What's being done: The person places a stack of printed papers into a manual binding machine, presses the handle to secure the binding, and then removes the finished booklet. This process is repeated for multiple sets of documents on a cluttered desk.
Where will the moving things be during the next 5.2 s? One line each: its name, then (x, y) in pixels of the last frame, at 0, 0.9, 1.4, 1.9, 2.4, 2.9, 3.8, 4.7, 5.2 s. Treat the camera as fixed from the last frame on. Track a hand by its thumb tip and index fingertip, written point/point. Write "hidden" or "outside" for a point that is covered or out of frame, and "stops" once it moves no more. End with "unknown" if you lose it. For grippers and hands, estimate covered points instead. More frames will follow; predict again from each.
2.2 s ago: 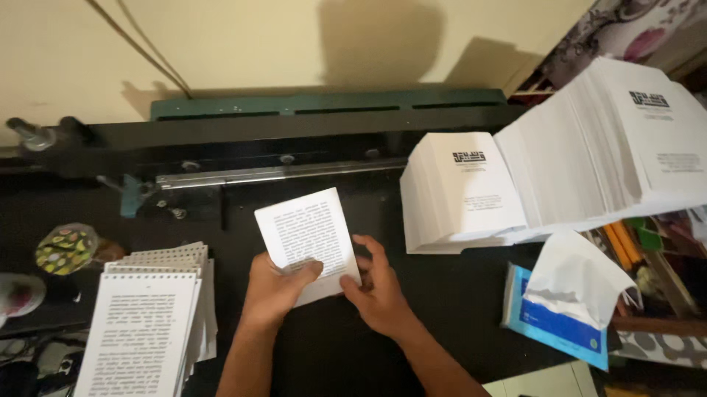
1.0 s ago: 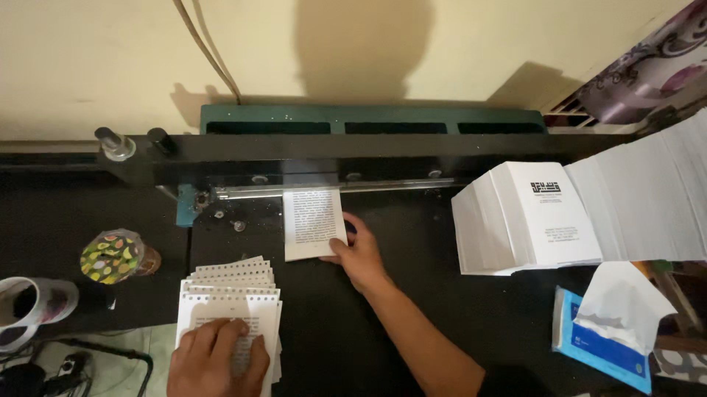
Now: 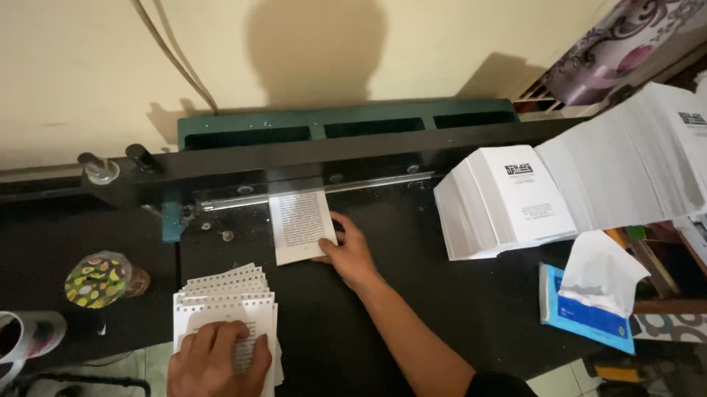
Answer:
bundle of printed text pages with blank back: (302, 224) (337, 250) (344, 324) (226, 354) stops
bundle of pages with black logo cover: (527, 192) (527, 192) (527, 192) (527, 192) (527, 192) (523, 189) (557, 176) (403, 275) (405, 275)
left hand: (264, 345)/(248, 338) (271, 335)/(254, 332) (342, 349)/(313, 353) (291, 359)/(218, 360) (356, 294)/(313, 267) (530, 161)/(515, 155) (560, 153)/(559, 149) (419, 291)/(414, 275) (418, 290)/(415, 281)
right hand: (322, 248)/(329, 220) (368, 284)/(373, 245) (413, 354)/(404, 297) (401, 283)/(394, 281) (496, 284)/(497, 270) (527, 277)/(551, 249) (561, 277)/(568, 263) (419, 292)/(420, 278) (419, 289)/(422, 283)

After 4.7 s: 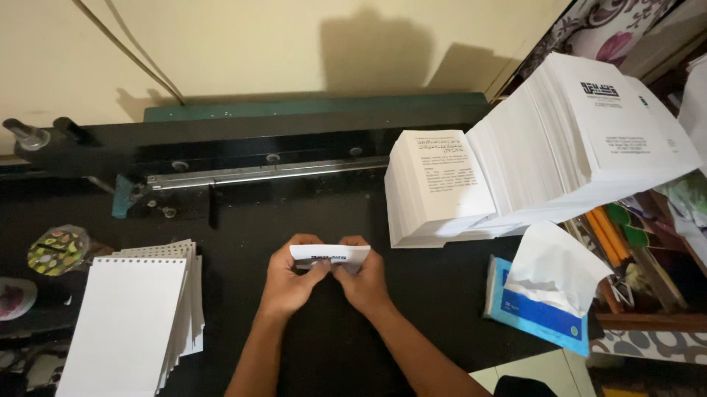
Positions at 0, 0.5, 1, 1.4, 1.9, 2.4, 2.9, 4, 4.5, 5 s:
bundle of pages with black logo cover: (329, 257) (333, 257) (314, 230) (289, 223) (236, 214) (236, 203) (235, 202) (245, 213) (263, 270) (221, 313)
left hand: (330, 269)/(326, 252) (331, 268)/(328, 259) (318, 257)/(317, 247) (271, 277)/(223, 250) (150, 301)/(132, 286) (157, 310)/(142, 296) (169, 314)/(157, 294) (165, 309)/(152, 294) (220, 309)/(231, 259) unknown
right hand: (338, 272)/(339, 258) (339, 270)/(340, 263) (341, 268)/(353, 236) (309, 258)/(323, 230) (253, 241)/(269, 219) (247, 226)/(265, 205) (246, 226)/(264, 204) (266, 242)/(279, 217) (316, 303)/(329, 258) (290, 330)/(288, 281)

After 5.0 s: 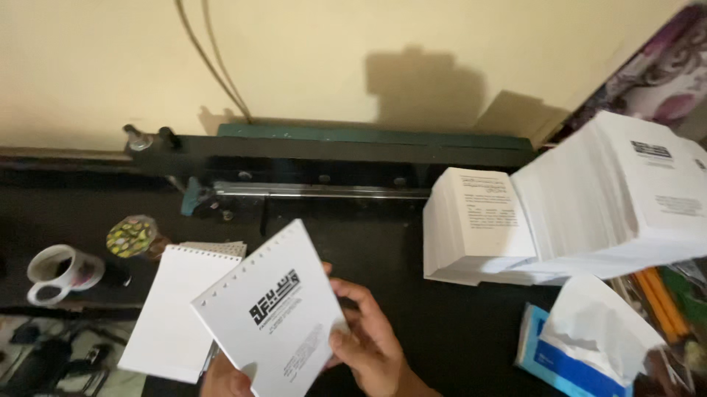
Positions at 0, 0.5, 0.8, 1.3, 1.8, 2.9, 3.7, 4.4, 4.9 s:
bundle of pages with black logo cover: (276, 314) (194, 293) (236, 268) stops
bundle of pages with Arabic heading: (488, 212) (488, 212) (488, 212) (488, 212) (494, 213) (521, 189) (492, 202) (386, 190) (383, 286)
right hand: (336, 339)/(335, 295) (359, 295)/(350, 294) (397, 310)/(394, 305) (470, 298)/(502, 266) (461, 294)/(500, 257) (516, 301)/(519, 287) (516, 268)/(545, 233) (527, 270)/(542, 260) (389, 302)/(394, 287)

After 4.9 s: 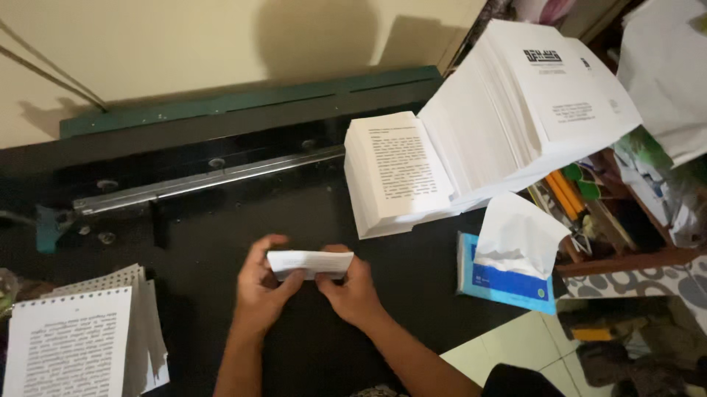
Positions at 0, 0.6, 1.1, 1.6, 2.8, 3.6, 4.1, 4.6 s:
bundle of pages with Arabic heading: (310, 264) (307, 264) (237, 248) (182, 241) (176, 219) (191, 234) (197, 291) (112, 346)
left hand: (302, 277)/(289, 250) (302, 279)/(295, 262) (242, 276)/(209, 262) (91, 358)/(68, 341) (109, 351)/(91, 331) (102, 350)/(82, 332) (117, 373)/(150, 300) outside/(116, 323)
right hand: (318, 280)/(320, 262) (314, 280)/(314, 268) (281, 274)/(285, 241) (212, 267)/(223, 239) (199, 245)/(211, 217) (218, 266)/(229, 235) (266, 317)/(277, 267) (294, 298)/(282, 281)

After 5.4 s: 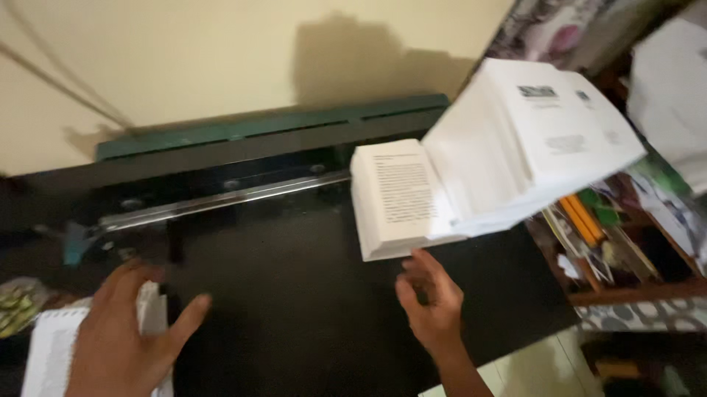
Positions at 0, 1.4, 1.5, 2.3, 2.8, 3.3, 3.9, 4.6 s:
bundle of dense printed text pages: (405, 190) (400, 154) (366, 160) (321, 291) (318, 282) (268, 269) (205, 263) (199, 242)
left hand: (200, 308)/(156, 283) (378, 141)/(382, 136) (345, 161)/(350, 145) (323, 298)/(318, 295) (326, 295)/(320, 290) (271, 285)/(274, 271) (107, 385)/(78, 362) (93, 380)/(79, 355)
right hand: (401, 287)/(411, 259) (444, 273)/(439, 269) (446, 286)/(441, 283) (328, 303)/(326, 295) (325, 294)/(326, 292) (306, 311)/(316, 267) (222, 291)/(238, 263) (205, 269)/(222, 242)

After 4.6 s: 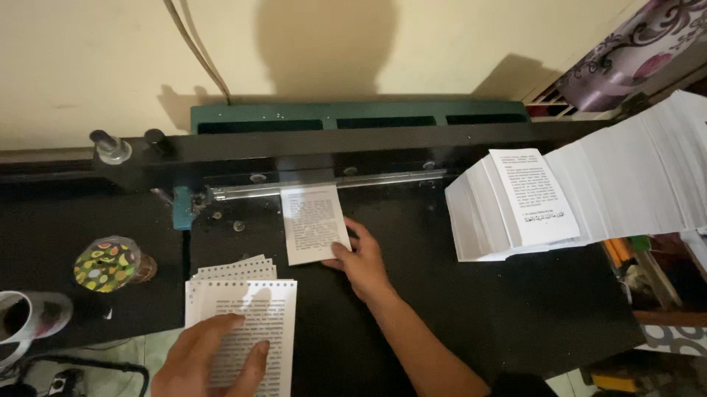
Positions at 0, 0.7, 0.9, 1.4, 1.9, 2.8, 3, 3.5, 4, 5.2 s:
bundle of dense printed text pages: (315, 223) (312, 217) (312, 220) (311, 218) (314, 217) (316, 218) (318, 219) (377, 260) (407, 343) (274, 302)
left hand: (267, 351)/(246, 324) (263, 347)/(245, 324) (263, 349)/(245, 321) (263, 345)/(246, 320) (270, 343)/(253, 319) (276, 340)/(257, 315) (277, 344)/(256, 318) (322, 361)/(306, 341) outside/(432, 324) (359, 316)/(309, 288)
right hand: (333, 251)/(341, 226) (331, 240)/(341, 218) (329, 242)/(341, 217) (331, 242)/(340, 216) (332, 241)/(339, 213) (335, 243)/(341, 213) (337, 246)/(345, 216) (416, 297)/(422, 254) (442, 350)/(418, 301) (501, 303)/(505, 277)

